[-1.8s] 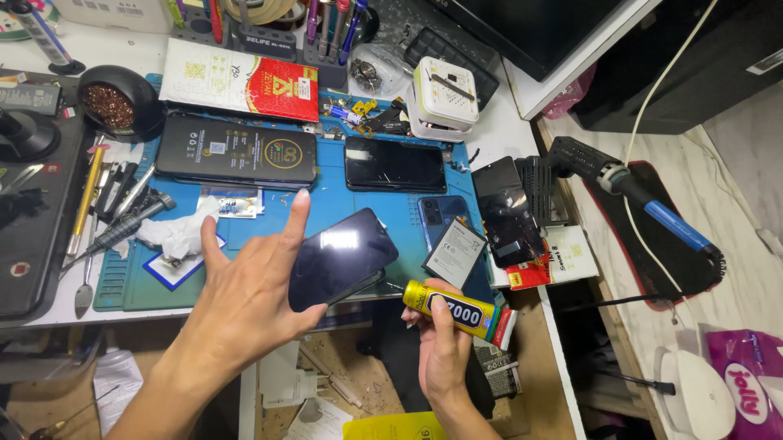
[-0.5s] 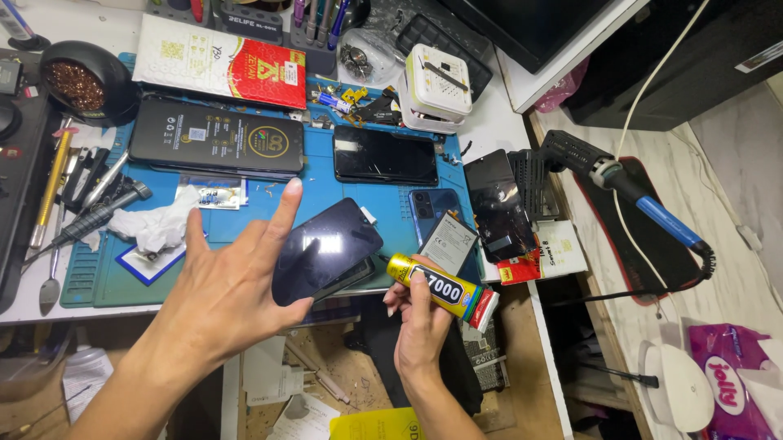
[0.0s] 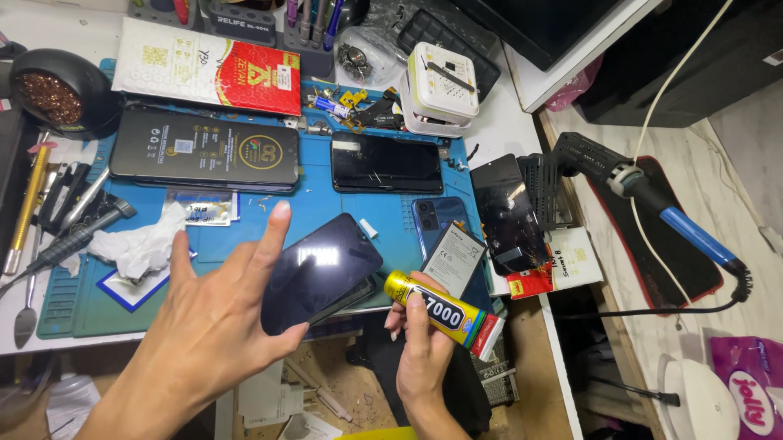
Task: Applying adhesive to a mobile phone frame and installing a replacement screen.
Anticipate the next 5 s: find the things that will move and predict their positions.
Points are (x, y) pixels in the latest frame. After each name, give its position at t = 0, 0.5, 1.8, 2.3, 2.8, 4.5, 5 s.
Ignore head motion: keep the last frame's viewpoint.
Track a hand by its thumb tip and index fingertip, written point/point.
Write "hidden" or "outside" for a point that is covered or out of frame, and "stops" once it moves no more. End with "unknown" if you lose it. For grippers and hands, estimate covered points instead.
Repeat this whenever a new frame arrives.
yellow 7000 adhesive tube: (442, 313) (446, 311) (445, 322) (442, 320) (448, 316) (464, 344) (457, 327)
black replacement phone screen: (318, 274) (316, 272) (306, 272) (318, 234) (312, 256) (310, 265) (294, 280)
left hand: (300, 333)/(280, 208) (295, 334)/(273, 211) (237, 237)/(270, 257) (258, 245)/(258, 198) (298, 311)/(260, 209) (289, 317)/(241, 198) (212, 235)/(172, 247)
right hand: (415, 297)/(412, 277) (421, 296)/(415, 275) (427, 308)/(421, 293) (422, 310)/(422, 291) (423, 303)/(418, 284) (457, 320)/(428, 330) unknown

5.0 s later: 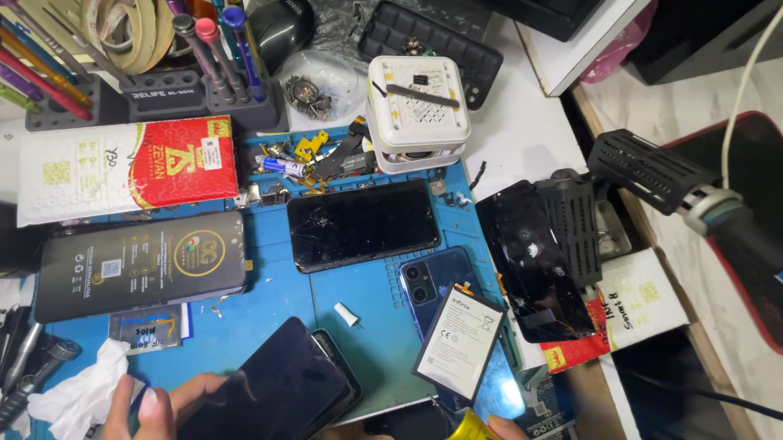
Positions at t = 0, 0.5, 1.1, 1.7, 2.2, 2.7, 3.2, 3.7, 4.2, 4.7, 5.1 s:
black replacement phone screen: (272, 391) (264, 397) (265, 415) (264, 418) (267, 413) (267, 412) (254, 430) outside outside outside outside
left hand: (147, 386)/(132, 380) (230, 438)/(163, 369) outside/(198, 356) outside/(202, 357) outside/(204, 353) outside/(203, 352) outside/(199, 364) outside/(198, 375) outside/(190, 379) outside/(196, 374) outside/(195, 373)

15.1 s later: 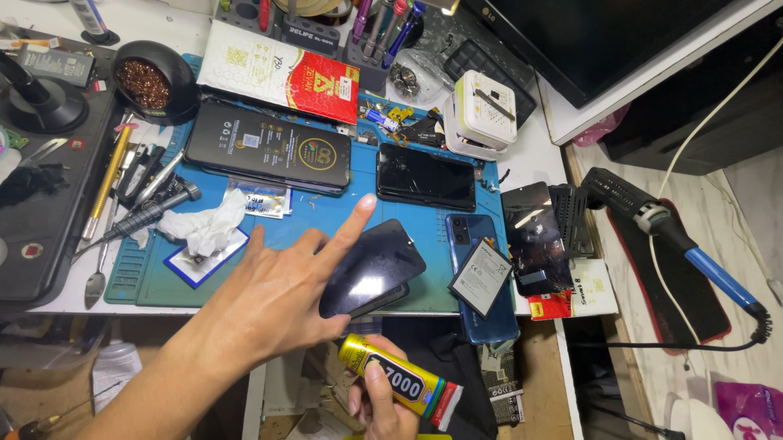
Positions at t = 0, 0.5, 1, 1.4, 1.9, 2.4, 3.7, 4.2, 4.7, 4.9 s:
yellow 7000 adhesive tube: (399, 379) (398, 379) (404, 377) (404, 378) (403, 378) (409, 376) (417, 374) stops
right hand: (372, 365)/(370, 340) (372, 366)/(369, 339) (380, 362)/(378, 336) (379, 363)/(376, 337) (377, 363)/(374, 338) (385, 360)/(382, 335) (393, 356)/(391, 332) (399, 354)/(395, 330) stops

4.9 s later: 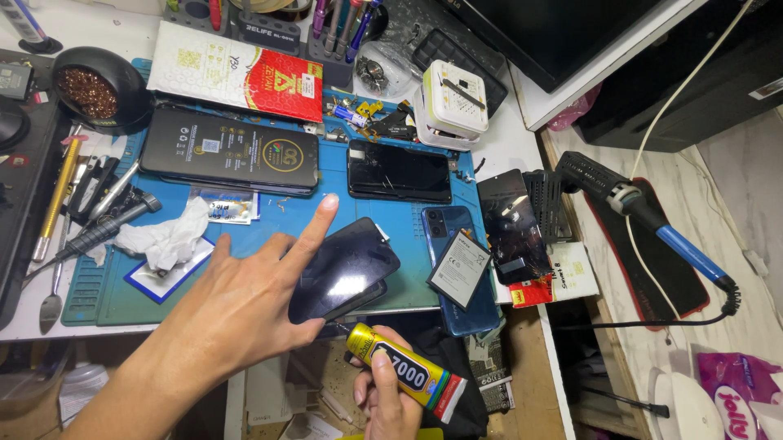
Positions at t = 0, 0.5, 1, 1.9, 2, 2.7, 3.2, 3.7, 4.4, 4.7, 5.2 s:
yellow 7000 adhesive tube: (404, 369) (408, 368) (410, 366) (416, 365) (416, 365) (420, 363) (421, 363) (425, 361) (427, 360) stops
right hand: (381, 353)/(377, 328) (385, 351)/(382, 327) (388, 349)/(384, 326) (394, 346)/(391, 323) (394, 346)/(391, 323) (398, 344)/(394, 321) (400, 343)/(396, 321) (404, 341)/(399, 319) (407, 340)/(402, 318) stops

